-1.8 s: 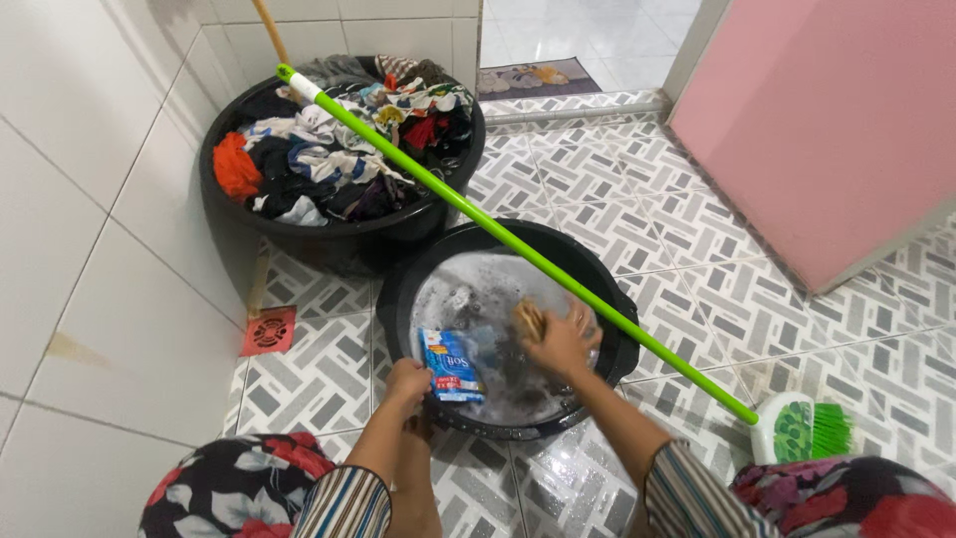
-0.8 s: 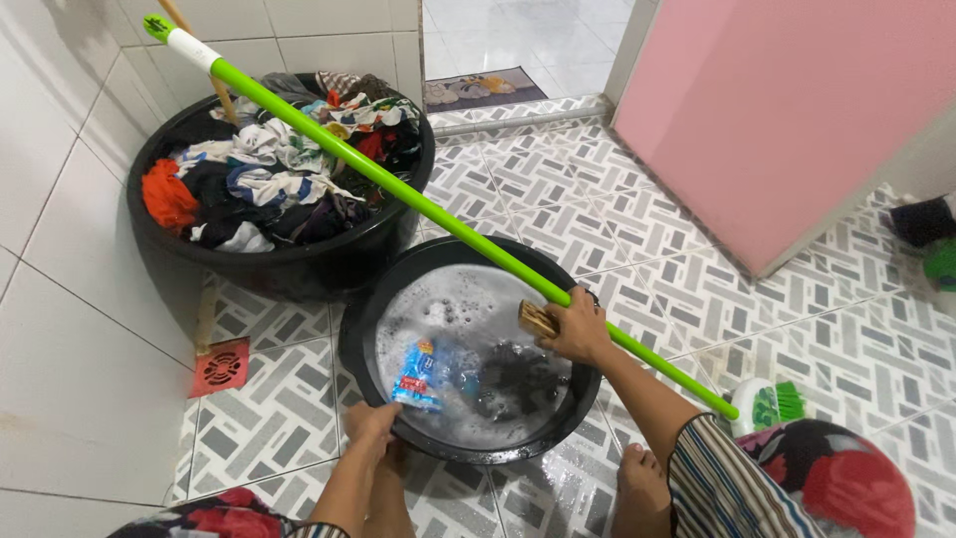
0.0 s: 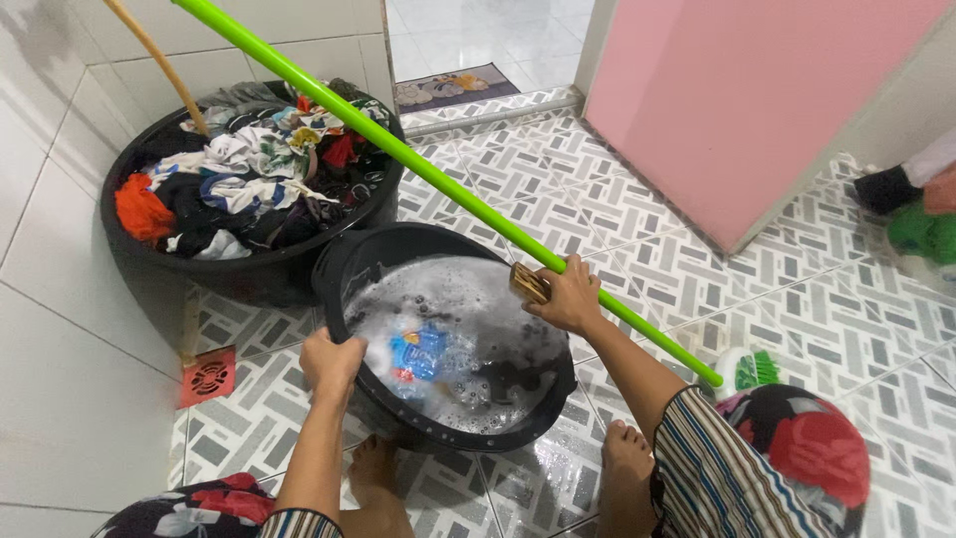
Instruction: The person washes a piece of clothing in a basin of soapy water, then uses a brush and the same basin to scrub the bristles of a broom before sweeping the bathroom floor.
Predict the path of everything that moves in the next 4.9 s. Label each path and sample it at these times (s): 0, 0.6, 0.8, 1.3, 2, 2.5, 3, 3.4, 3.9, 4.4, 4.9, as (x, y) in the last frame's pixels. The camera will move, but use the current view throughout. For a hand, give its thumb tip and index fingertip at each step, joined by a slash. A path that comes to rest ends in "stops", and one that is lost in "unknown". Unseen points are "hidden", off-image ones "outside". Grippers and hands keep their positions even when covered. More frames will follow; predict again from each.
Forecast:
green long-handled broom: (478, 206) (559, 167) (566, 187) (618, 168) (663, 169) (704, 167) (655, 151) (633, 160) (607, 180) (578, 189) (680, 160)
small black plastic basin: (444, 338) (476, 317) (483, 314) (457, 328) (508, 285) (539, 224) (522, 238) (505, 239) (501, 231) stops
wooden scrub brush: (529, 284) (581, 251) (583, 260) (618, 236) (646, 224) (681, 213) (651, 213) (628, 220) (606, 235) (572, 249) (567, 232)
left hand: (357, 344)/(350, 339) (418, 289)/(411, 289) (444, 283)/(437, 278) (430, 292)/(427, 283) (514, 266)/(511, 264) (534, 261)/(538, 262) (493, 252)/(482, 249) (466, 256)/(459, 271) (464, 279)/(452, 287) (565, 240)/(569, 239) (573, 197)/(555, 207)
right hand: (526, 312)/(537, 277) (570, 281)/(587, 245) (577, 289)/(593, 252) (603, 265)/(623, 229) (625, 253)/(651, 217) (656, 235)/(686, 218) (624, 237)/(652, 219) (611, 242)/(634, 213) (594, 261)/(603, 222) (574, 277)/(588, 220) (714, 252)/(701, 191)

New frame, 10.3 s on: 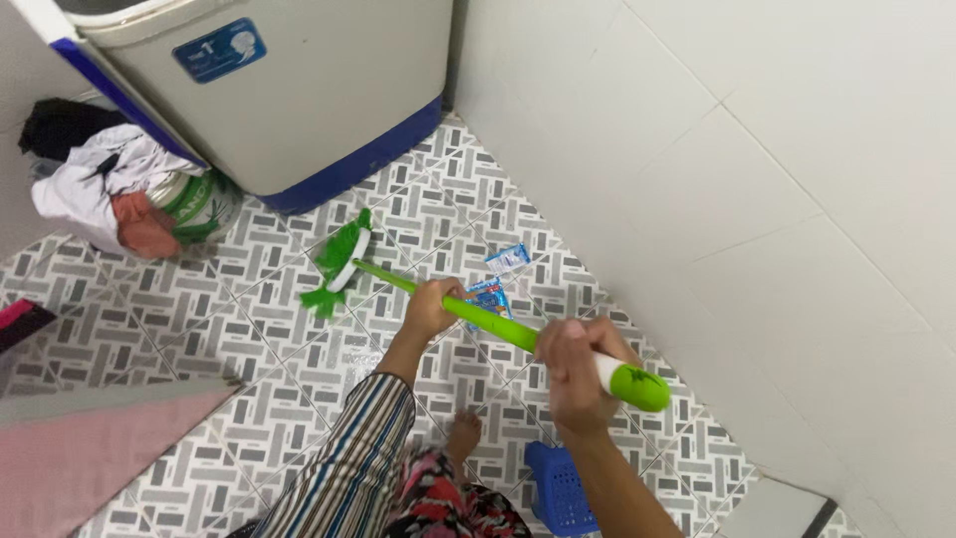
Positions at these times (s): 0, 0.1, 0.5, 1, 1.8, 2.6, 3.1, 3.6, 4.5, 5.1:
green long-handled broom: (466, 311) (482, 290) (566, 206) (514, 87) (515, 74) (776, 345) (696, 343) (772, 400) (861, 508) (815, 477)
left hand: (470, 303)/(464, 299) (479, 288)/(471, 283) (550, 224)/(554, 212) (507, 136)/(510, 128) (501, 121)/(506, 119) (713, 370)/(718, 370) (644, 348)/(649, 342) (693, 390)/(700, 390) (763, 478)/(773, 484) (725, 449)/(719, 445)
right hand: (580, 327)/(580, 358) (603, 297)/(608, 327) (695, 155)/(692, 196) outside outside outside (891, 433)/(860, 444) outside outside outside

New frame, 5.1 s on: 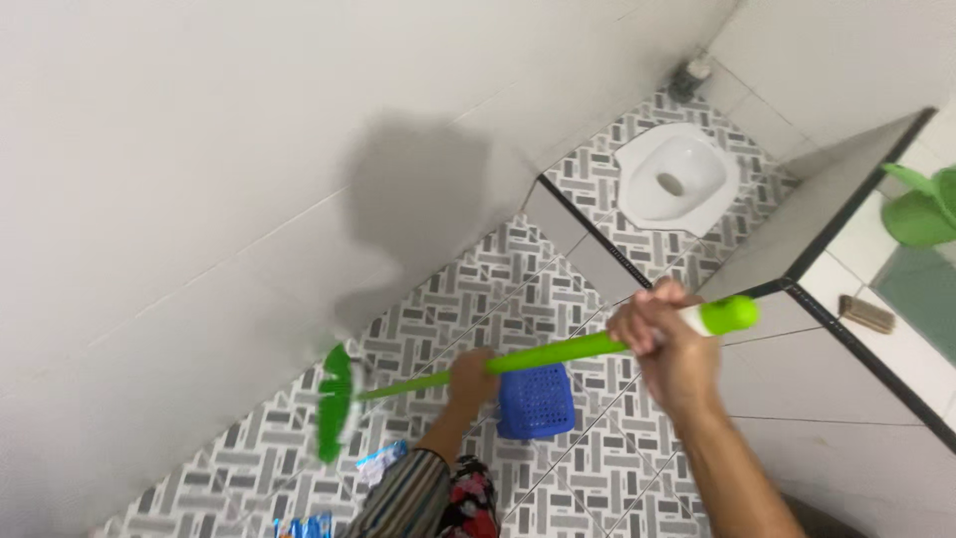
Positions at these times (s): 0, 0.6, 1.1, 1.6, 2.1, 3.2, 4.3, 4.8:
green long-handled broom: (515, 362) (701, 297) (724, 241) (873, 359) (839, 360) outside outside outside
left hand: (496, 362)/(493, 364) (670, 323)/(669, 322) (678, 263)/(681, 248) (797, 363)/(804, 361) (769, 358)/(768, 349) (898, 447)/(881, 444) outside outside
right hand: (638, 301)/(661, 321) (852, 230)/(851, 264) (898, 208)/(895, 229) outside outside outside outside outside

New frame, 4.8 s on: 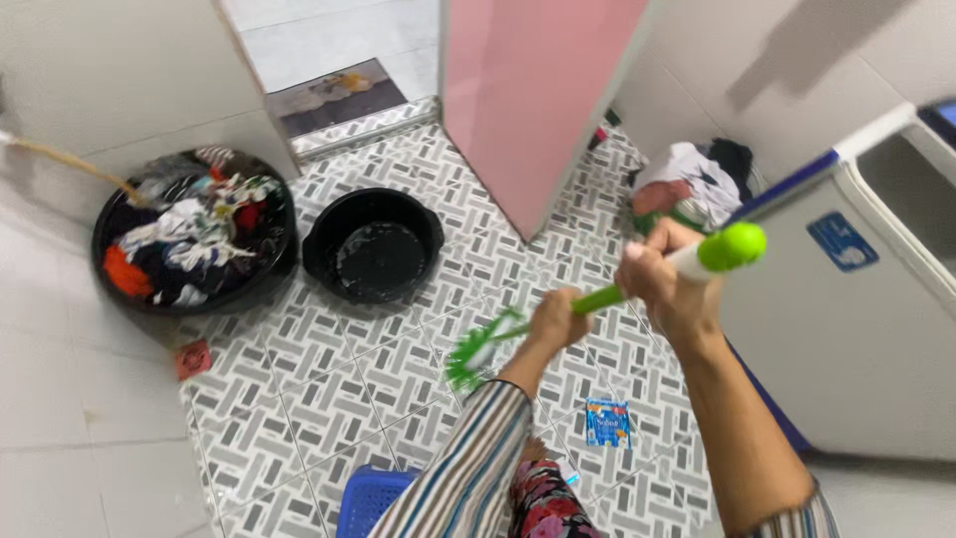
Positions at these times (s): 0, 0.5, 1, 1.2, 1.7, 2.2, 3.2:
green long-handled broom: (595, 300) (571, 288) (888, 310) (888, 279) (884, 15) outside outside
pink door: (530, 97) (530, 97) (530, 97) (530, 97) outside outside outside
left hand: (581, 313)/(582, 319) (540, 305)/(542, 301) (837, 333)/(837, 332) (833, 305)/(834, 301) (665, 74)/(661, 63) (761, 68)/(756, 51) (674, 49)/(680, 45)
right hand: (626, 251)/(644, 271) (636, 254)/(644, 269) outside outside outside outside outside

